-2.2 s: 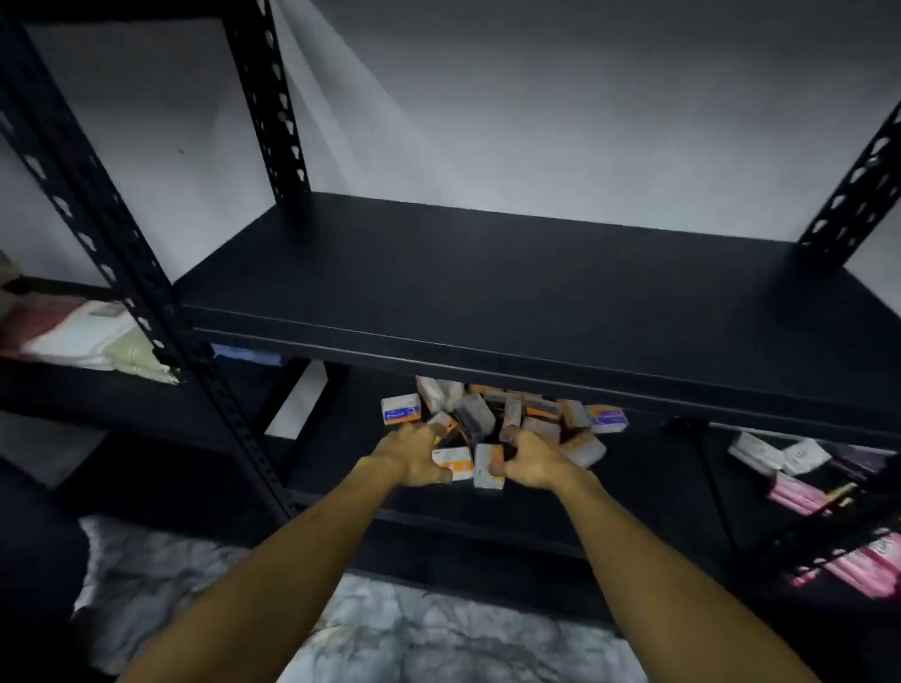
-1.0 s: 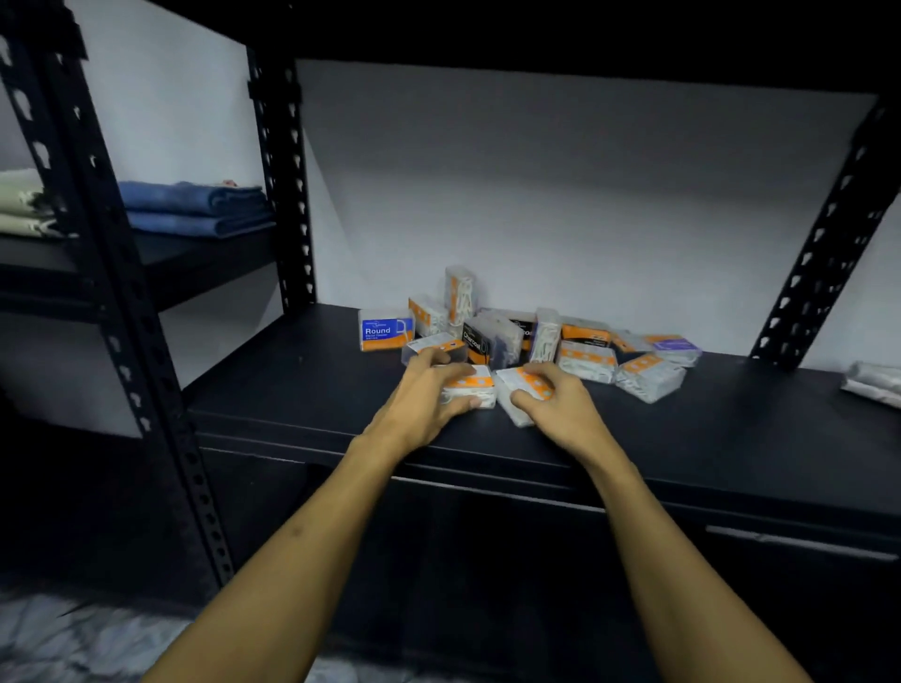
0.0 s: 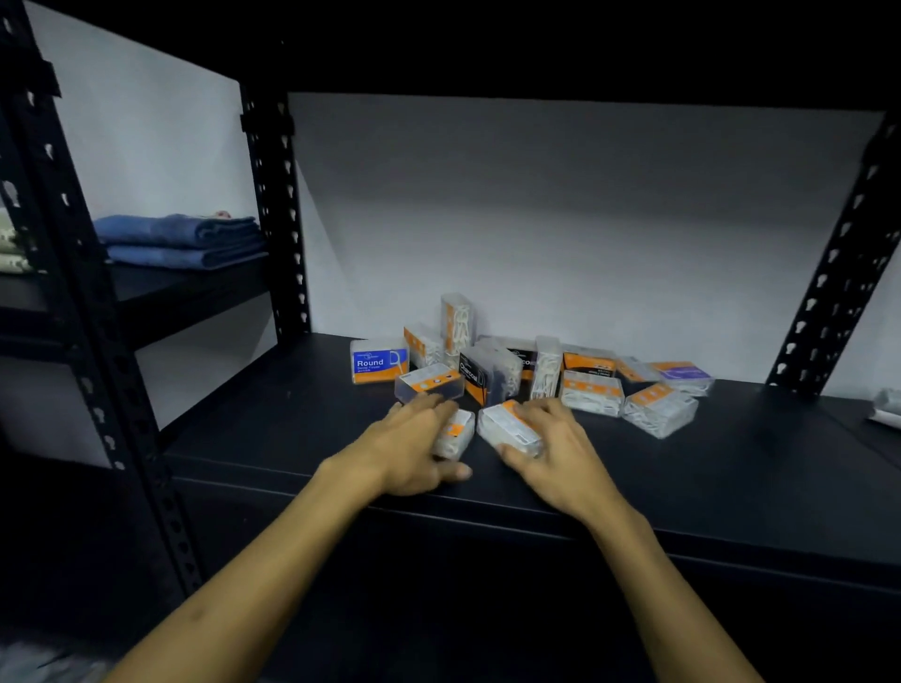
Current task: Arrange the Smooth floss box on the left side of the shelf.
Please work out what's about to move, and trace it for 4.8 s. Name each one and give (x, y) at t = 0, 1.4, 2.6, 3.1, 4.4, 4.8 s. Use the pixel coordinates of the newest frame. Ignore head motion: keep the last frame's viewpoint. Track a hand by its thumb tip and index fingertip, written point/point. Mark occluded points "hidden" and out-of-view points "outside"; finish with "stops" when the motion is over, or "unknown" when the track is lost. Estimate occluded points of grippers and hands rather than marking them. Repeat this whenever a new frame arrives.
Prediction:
Smooth floss box: (453, 434) (407, 410) (332, 406) (310, 402) (301, 417) (300, 418)
Smooth floss box: (510, 428) (512, 424) (432, 406) (420, 407) (383, 422) (382, 421)
left hand: (467, 466)/(458, 399) (408, 403)/(388, 384) (356, 419)/(329, 371) (326, 408)/(309, 370) (308, 417)/(313, 394) (308, 418)/(313, 395)
right hand: (501, 444)/(511, 404) (510, 413)/(512, 390) (416, 404)/(434, 372) (417, 401)/(429, 382) (375, 431)/(377, 396) (374, 435)/(377, 396)

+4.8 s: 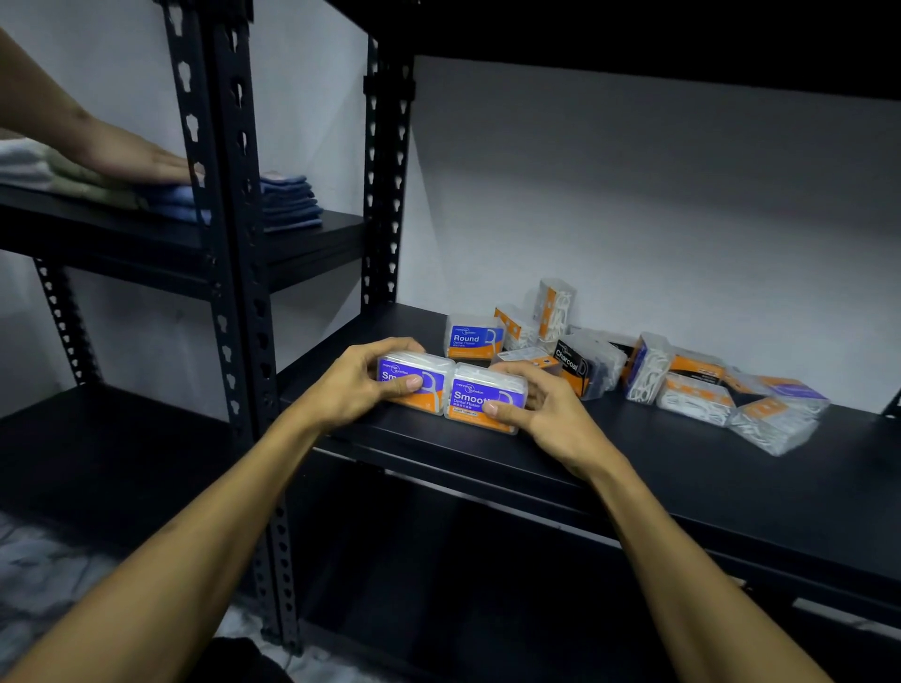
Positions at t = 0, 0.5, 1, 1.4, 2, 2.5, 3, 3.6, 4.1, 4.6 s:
Smooth floss box: (515, 325) (515, 325) (515, 325) (515, 325) (515, 325) (531, 322) (515, 292) (501, 284) (482, 293) (443, 285)
Round floss box: (553, 310) (553, 310) (553, 310) (553, 310) (558, 302) (564, 307) (565, 302) (542, 304) (545, 307) (497, 317)
Round floss box: (474, 338) (474, 338) (474, 338) (474, 338) (474, 338) (474, 338) (474, 338) (474, 338) (474, 338) (459, 328)
left hand: (421, 382)/(425, 361) (420, 383)/(422, 357) (420, 369)/(422, 336) (440, 290)/(436, 281) (533, 312)/(510, 292) (532, 321)/(532, 308) (516, 293)/(529, 270) (511, 279)/(516, 257) (490, 289)/(500, 265) (453, 285)/(460, 258)
right hand: (489, 408)/(489, 370) (487, 408)/(488, 370) (491, 389)/(492, 358) (586, 352)/(593, 337) (555, 305)/(564, 279) (563, 295)/(570, 286) (566, 304)/(579, 273) (535, 323)/(538, 283) (521, 332)/(547, 288) (483, 331)/(490, 298)

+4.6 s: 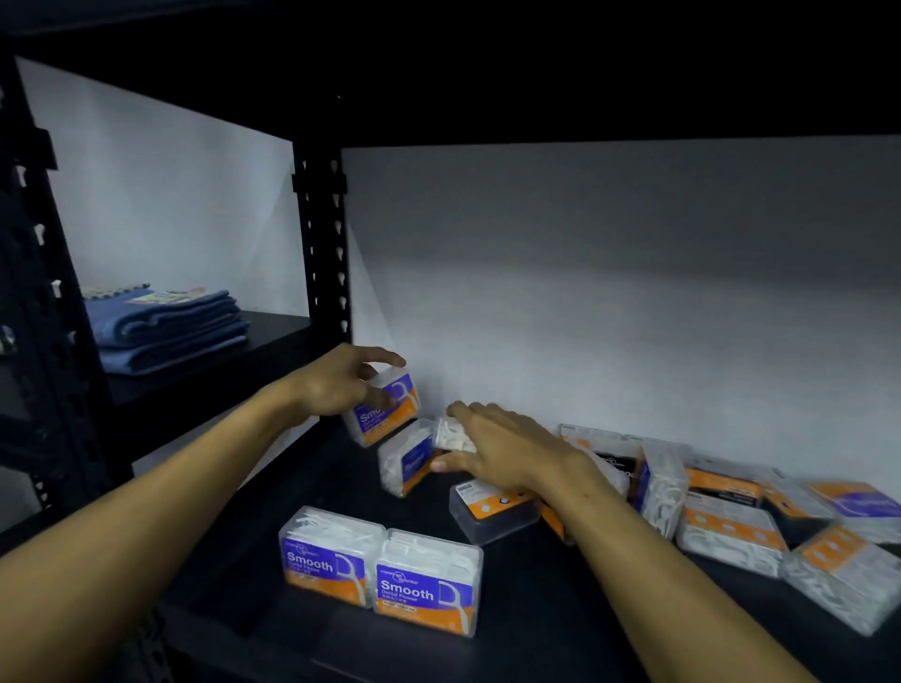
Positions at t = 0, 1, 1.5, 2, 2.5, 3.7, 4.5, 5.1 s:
Smooth floss box: (381, 406) (360, 448) (361, 451) (362, 454) (362, 455) (362, 464) stops
Round floss box: (456, 435) (462, 462) stops
Round floss box: hidden (498, 438) (509, 391) (498, 431) stops
Round floss box: hidden hidden (593, 490) (593, 490) (593, 490) (600, 493) (571, 468) (569, 418)
left hand: (394, 403)/(404, 366) (369, 444)/(383, 407) (373, 444)/(385, 410) (372, 454)/(393, 421) (372, 453)/(393, 421) (372, 462)/(372, 420) stops
right hand: (434, 463)/(447, 410) (503, 463)/(506, 421) (515, 358)/(511, 383) (487, 435)/(504, 416) (516, 410)/(519, 394) (589, 468)/(567, 444) (571, 487)/(533, 456) (558, 446)/(560, 398)

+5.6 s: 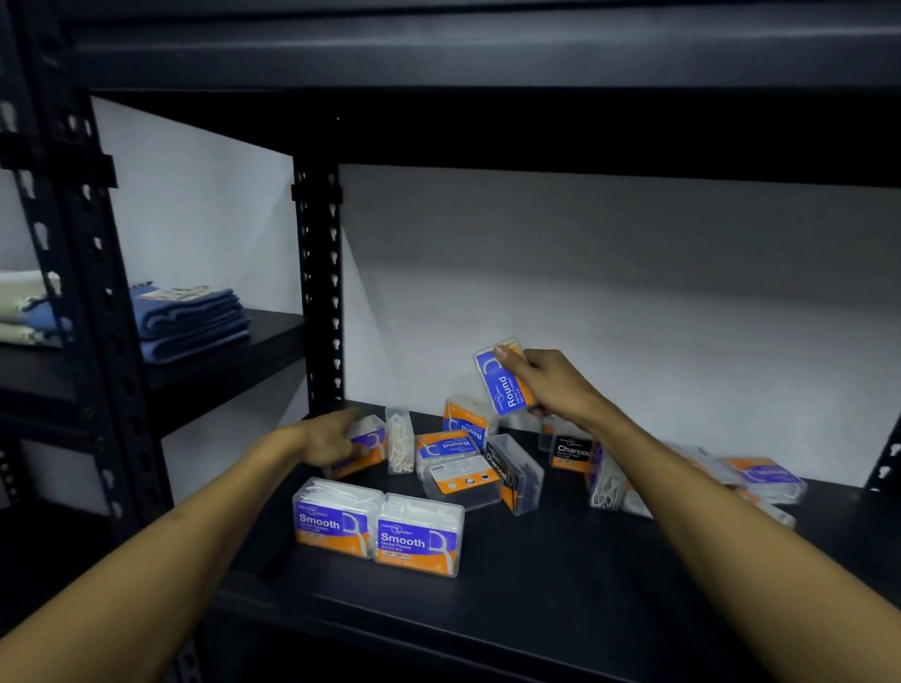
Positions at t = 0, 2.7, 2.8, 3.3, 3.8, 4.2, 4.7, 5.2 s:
Smooth floss box: (358, 448) (356, 454) (354, 456) (353, 463) (356, 467) (358, 471) (356, 480) (357, 488)
Round floss box: (504, 377) (537, 438) stops
Smooth floss box: hidden (682, 457) (659, 428) (409, 437) (422, 465) (418, 477) (422, 484) (414, 491)
left hand: (367, 448)/(363, 418) (375, 438)/(368, 450) (370, 439)/(371, 447) (366, 441)/(369, 448) (367, 441)/(365, 459) (374, 449)/(369, 474) (380, 462)/(378, 483) (379, 462)/(377, 490)
right hand: (499, 351)/(512, 383) (668, 463)/(682, 426) (646, 433)/(663, 390) (403, 432)/(416, 424) (418, 474)/(418, 448) (415, 488)/(403, 459) (415, 476)/(407, 474) (389, 547)/(402, 478)

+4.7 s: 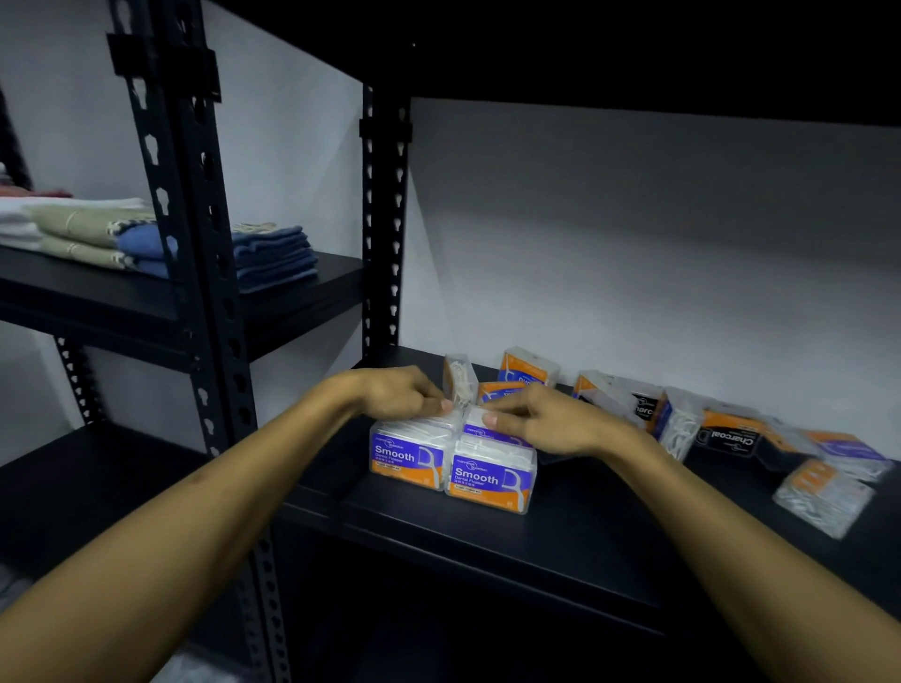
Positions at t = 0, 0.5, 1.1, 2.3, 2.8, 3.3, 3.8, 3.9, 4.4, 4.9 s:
Smooth floss box: (824, 497) (824, 497) (824, 497) (824, 497) (861, 500) (821, 476) (797, 474) (794, 480) (769, 480) (744, 500)
Smooth floss box: (849, 453) (849, 453) (849, 453) (849, 453) (849, 453) (831, 451) (856, 480) (857, 483) (869, 503) (867, 544)
left hand: (452, 403)/(447, 424) (451, 402)/(447, 430) (451, 403)/(449, 419) (708, 431)/(693, 397) outside/(856, 467) (854, 498)/(816, 464) (821, 467)/(791, 460) (811, 461)/(802, 481) (795, 455)/(793, 425) (791, 516)/(800, 473)
right hand: (487, 419)/(475, 417) (465, 481)/(471, 420) (466, 482)/(481, 408) (727, 446)/(738, 405) outside (843, 481)/(840, 440) (858, 496)/(861, 463) (857, 500)/(867, 471) (861, 520)/(873, 493) (852, 560)/(847, 516)

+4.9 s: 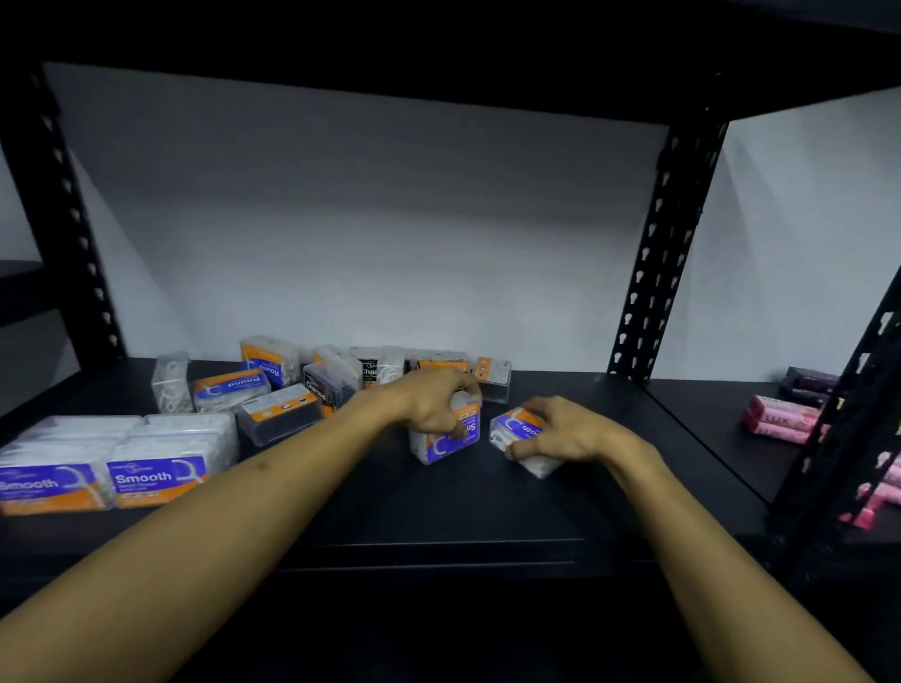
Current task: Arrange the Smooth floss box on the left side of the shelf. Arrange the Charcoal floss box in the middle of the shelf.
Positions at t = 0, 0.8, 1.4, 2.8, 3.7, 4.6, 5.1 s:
Smooth floss box: (52, 480) (52, 480) (52, 480) (52, 480) (61, 485) (29, 492) (38, 488)
Smooth floss box: (82, 430) (82, 430) (82, 430) (82, 430) (89, 447) (62, 449) (69, 439)
Smooth floss box: (184, 428) (184, 428) (184, 428) (184, 428) (174, 438) (161, 438) (163, 436)
Smooth floss box: (446, 430) (402, 437) (395, 444) (112, 392) (111, 415) (82, 417) (89, 414)
Smooth floss box: (525, 439) (495, 425) (494, 400) (193, 397) (176, 410) (164, 415) (173, 412)
left hand: (464, 432)/(478, 396) (422, 440)/(412, 405) (411, 442)/(376, 407) (86, 404)/(118, 373) (121, 401)/(130, 400) (103, 413)/(119, 395) (181, 350)/(195, 335)
right hand: (506, 455)/(517, 422) (467, 429)/(483, 385) (483, 383)/(489, 359) (173, 398)/(189, 388) (120, 483)/(177, 397) (105, 492)/(165, 414) (293, 375)/(318, 342)

